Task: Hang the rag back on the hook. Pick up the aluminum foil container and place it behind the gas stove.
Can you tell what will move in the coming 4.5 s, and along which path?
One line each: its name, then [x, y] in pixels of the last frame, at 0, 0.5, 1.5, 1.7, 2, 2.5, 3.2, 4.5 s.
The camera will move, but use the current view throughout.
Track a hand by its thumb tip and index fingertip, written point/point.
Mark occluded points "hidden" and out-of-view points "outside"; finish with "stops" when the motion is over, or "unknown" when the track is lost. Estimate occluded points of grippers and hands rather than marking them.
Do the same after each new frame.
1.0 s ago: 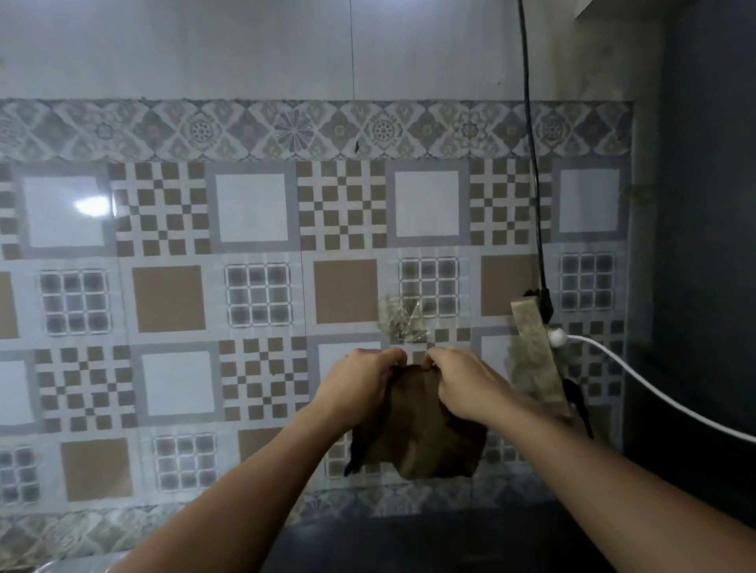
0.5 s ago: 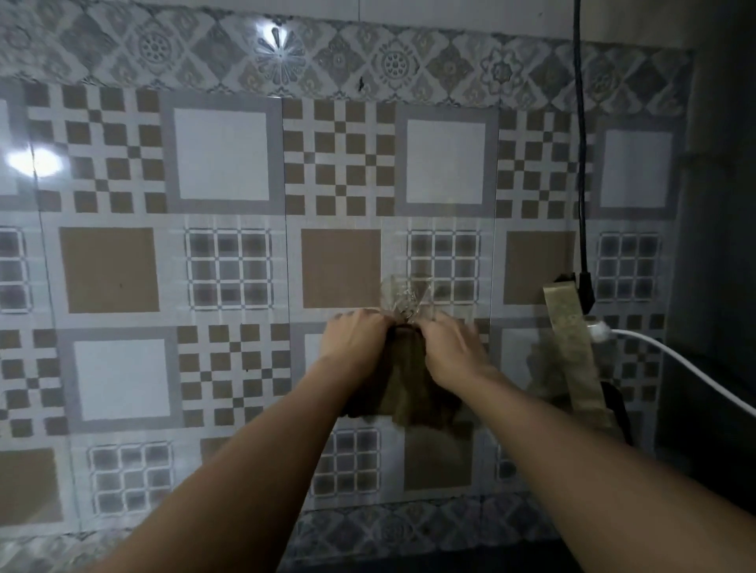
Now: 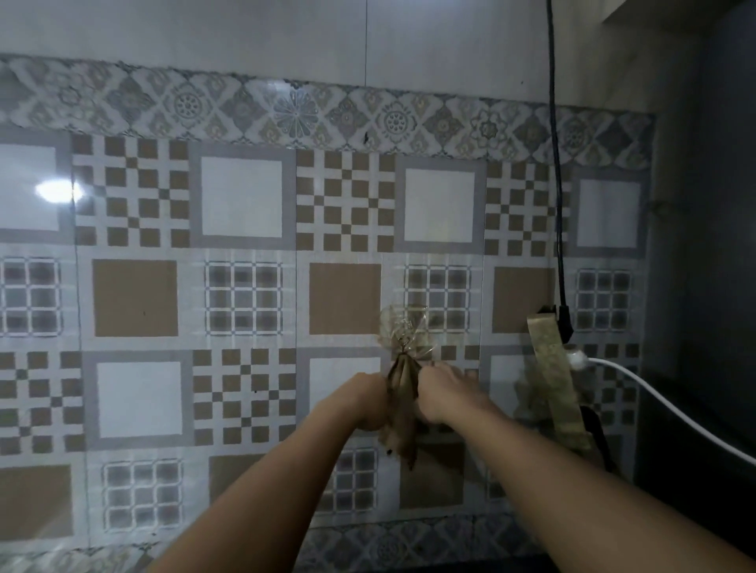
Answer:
brown rag: [402, 408] [404, 389] stops
left hand: [383, 403]/[385, 398] outside/[347, 539] unknown
right hand: [419, 398]/[420, 391] [408, 558]/[417, 572] unknown

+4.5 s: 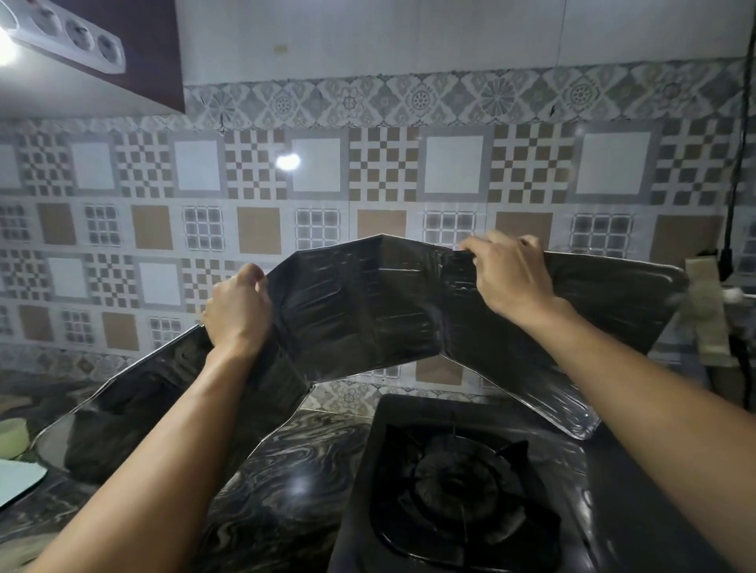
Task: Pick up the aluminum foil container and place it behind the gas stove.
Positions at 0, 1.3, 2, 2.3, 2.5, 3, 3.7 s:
folding aluminum foil splash guard: [360, 310] [405, 357] [402, 350] [403, 355] [404, 353] [405, 353] [412, 356]
left hand: [261, 276]/[263, 278] [345, 326]/[329, 307] [332, 331]/[326, 333] [336, 360]/[317, 354] [316, 346]/[317, 350] [321, 357]/[312, 348] [320, 356]/[316, 351]
right hand: [486, 250]/[464, 243] [558, 332]/[531, 324] [540, 337]/[522, 336] [547, 345]/[537, 337] [558, 339]/[536, 330] [551, 354]/[540, 333] [557, 358]/[552, 325]

